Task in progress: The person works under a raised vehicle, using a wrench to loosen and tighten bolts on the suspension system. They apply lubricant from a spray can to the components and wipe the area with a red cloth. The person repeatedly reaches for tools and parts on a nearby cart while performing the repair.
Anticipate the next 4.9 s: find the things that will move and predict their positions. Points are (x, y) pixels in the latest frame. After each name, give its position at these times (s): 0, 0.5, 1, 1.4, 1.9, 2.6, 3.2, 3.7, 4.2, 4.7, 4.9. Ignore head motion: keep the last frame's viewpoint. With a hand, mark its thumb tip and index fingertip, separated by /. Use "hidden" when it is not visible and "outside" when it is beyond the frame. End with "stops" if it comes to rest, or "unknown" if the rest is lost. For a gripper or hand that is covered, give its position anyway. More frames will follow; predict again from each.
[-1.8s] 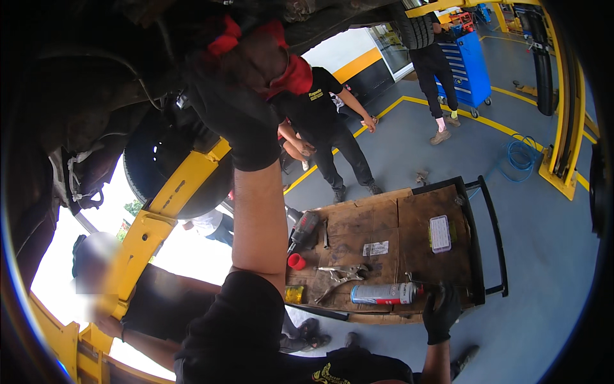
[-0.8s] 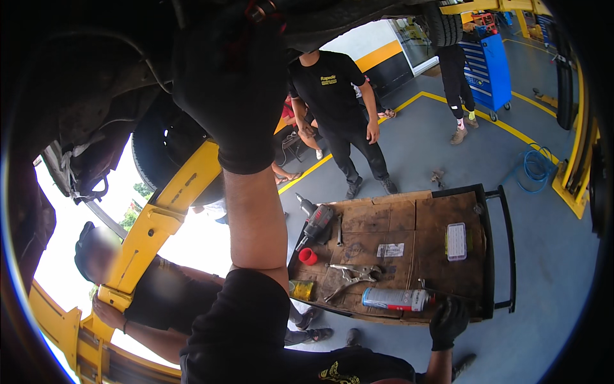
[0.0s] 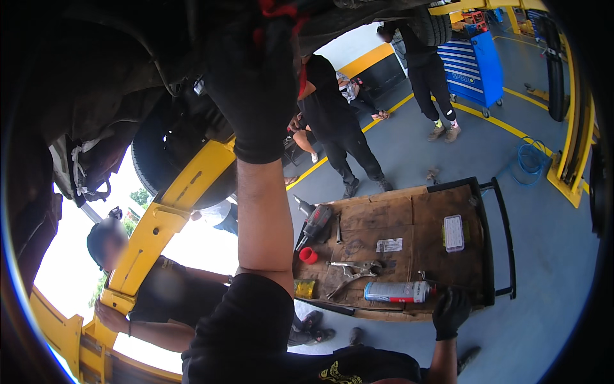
red and black cloth: (288, 34) (301, 52) (305, 51) (286, 55) (339, 54) (372, 42) (381, 42) (388, 33) (450, 97) (415, 273) (418, 271)
left hand: (273, 28)/(250, 24) (262, 39)/(258, 31) (267, 31)/(254, 29) (278, 57)/(265, 49) (289, 31)/(286, 28) (344, 29)/(306, 12) (320, 18)/(320, 2) (341, 10)/outside (410, 53)/(413, 49) (404, 276)/(408, 270) (404, 291)/(409, 281)
right hand: (447, 295)/(453, 288) (447, 295)/(453, 287) (447, 295)/(452, 288) (447, 294)/(452, 288) (446, 293)/(451, 289) (447, 292)/(450, 289) (451, 291)/(455, 288) (449, 290)/(452, 289) (448, 290)/(452, 289) (435, 281)/(428, 266) (430, 277)/(428, 262)

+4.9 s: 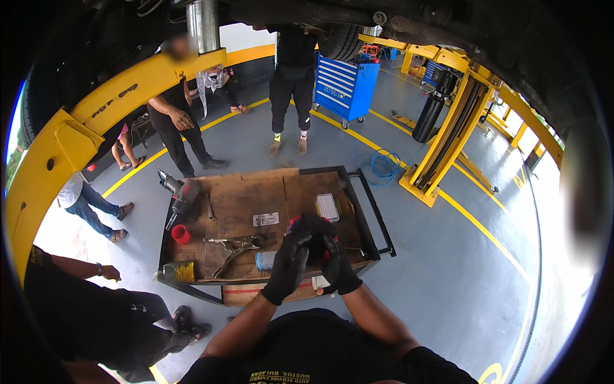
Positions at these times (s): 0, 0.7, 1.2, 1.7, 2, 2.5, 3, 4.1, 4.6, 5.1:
red and black cloth: (313, 235) (376, 68) (368, 52) (373, 62) (365, 49) (381, 41) (393, 48) (403, 94) (393, 63) (401, 65)
left hand: (307, 252)/(310, 242) (256, 257)/(250, 254) (305, 105)/(286, 66) outside/(359, 6) outside outside outside (371, 33)/(366, 28) (369, 6)/outside (372, 6)/outside
right hand: (323, 240)/(316, 229) (389, 81)/(385, 51) (381, 62)/(376, 36) (416, 41)/(406, 25) (408, 41)/(389, 27) (414, 45)/(394, 21) (424, 64)/(411, 36) (445, 73)/(449, 64) (428, 77)/(427, 71) (430, 85)/(432, 78)

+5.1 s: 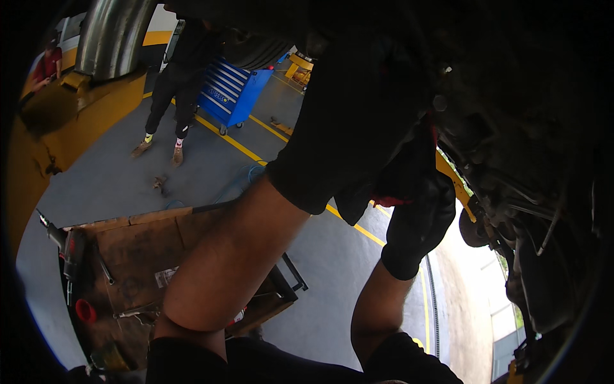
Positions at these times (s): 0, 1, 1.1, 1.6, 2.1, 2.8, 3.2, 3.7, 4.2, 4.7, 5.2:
red and black cloth: (401, 168) (271, 294) (268, 292) (249, 296) (248, 295) (245, 293) (243, 293) (247, 293) stops
hex bolt with copper washers: hidden hidden outside outside outside outside (344, 4) (356, 20) (364, 27) (360, 27) (350, 27)
left hand: (425, 101)/(412, 75) (269, 308)/(261, 279) (249, 326)/(243, 297) (199, 336)/(187, 318) (194, 335)/(183, 316) (232, 181)/(256, 153) (373, 36)/(389, 26) (389, 46)/(417, 42) (392, 54)/(424, 58) (386, 55)/(418, 56) (381, 50)/(410, 45)
right hand: (408, 182)/(410, 171) (277, 282)/(278, 272) (276, 282)/(276, 274) (264, 286)/(263, 278) (259, 288)/(262, 281) (255, 290)/(262, 280) (253, 288)/(259, 280) (257, 287)/(259, 282) stops

